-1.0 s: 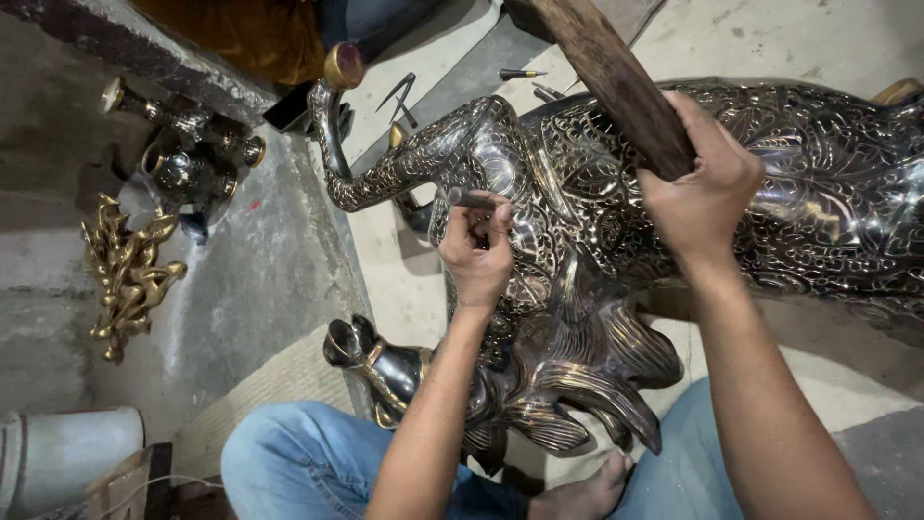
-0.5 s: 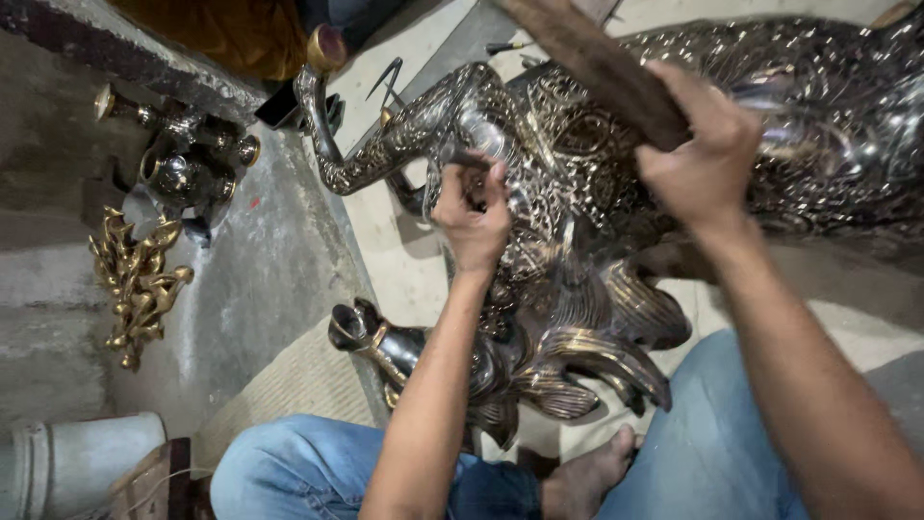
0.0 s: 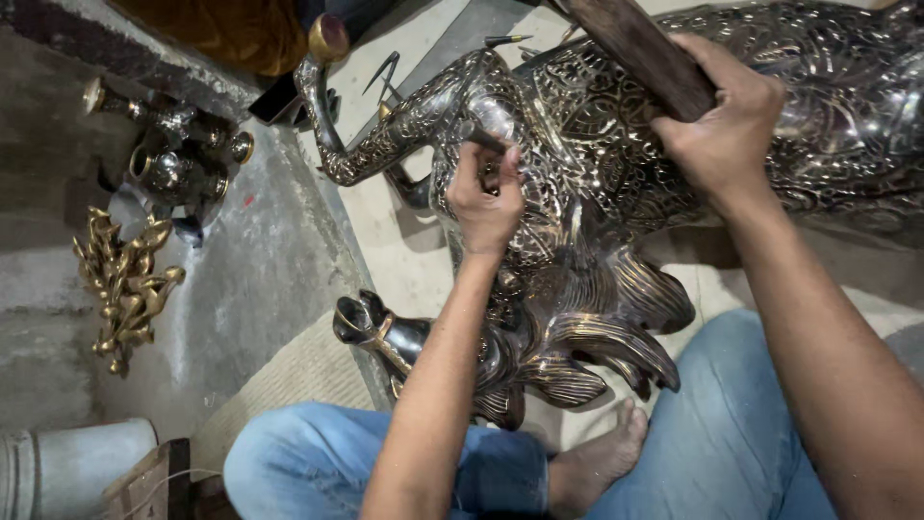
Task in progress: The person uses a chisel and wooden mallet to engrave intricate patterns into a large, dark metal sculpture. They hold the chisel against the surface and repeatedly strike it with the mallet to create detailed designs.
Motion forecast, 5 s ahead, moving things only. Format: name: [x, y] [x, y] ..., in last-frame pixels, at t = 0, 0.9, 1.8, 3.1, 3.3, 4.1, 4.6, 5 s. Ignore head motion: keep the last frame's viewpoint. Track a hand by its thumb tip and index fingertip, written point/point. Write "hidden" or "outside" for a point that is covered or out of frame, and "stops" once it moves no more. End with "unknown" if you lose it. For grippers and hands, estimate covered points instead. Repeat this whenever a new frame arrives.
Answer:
wooden mallet stick: [642, 51] [659, 6] [851, 202] [867, 200] [853, 180] [757, 187] [846, 209] [867, 202]
metal chisel: [488, 149] [512, 133] [646, 178] [655, 189] stops
left hand: [518, 130]/[504, 122] [551, 103]/[540, 96] [607, 199]/[633, 163] [589, 197]/[639, 167] stops
right hand: [652, 88]/[662, 13] [658, 51]/outside [717, 256]/[759, 249] [764, 272]/[800, 222] [746, 245]/[824, 210] [736, 253]/[788, 214] [746, 232]/[816, 209] [728, 235]/[810, 204]

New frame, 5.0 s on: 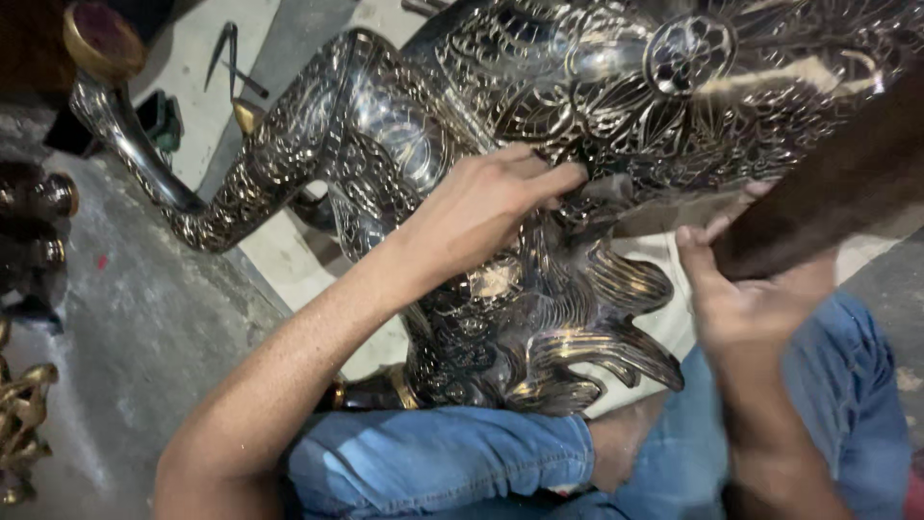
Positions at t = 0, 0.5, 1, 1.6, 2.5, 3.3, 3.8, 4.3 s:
wooden mallet stick: [823, 181] [654, 175] [650, 177] [631, 172] [659, 172] [645, 165] [654, 144] [685, 142]
metal chisel: [601, 191] [588, 197] [587, 192] [582, 194] [575, 187] [583, 190] [497, 77] [499, 52]
left hand: [529, 201]/[576, 170] [524, 199]/[579, 166] [531, 199]/[573, 170] [530, 199]/[569, 172] [526, 207]/[555, 171] [513, 202]/[568, 171] [508, 129]/[499, 97] [509, 117]/[501, 89]
right hand: [688, 229]/[763, 183] [699, 233]/[717, 175] [694, 243]/[722, 178] [691, 235]/[709, 179] [673, 230]/[691, 184] [666, 226]/[703, 174] [668, 217]/[690, 181] [669, 214]/[701, 189]

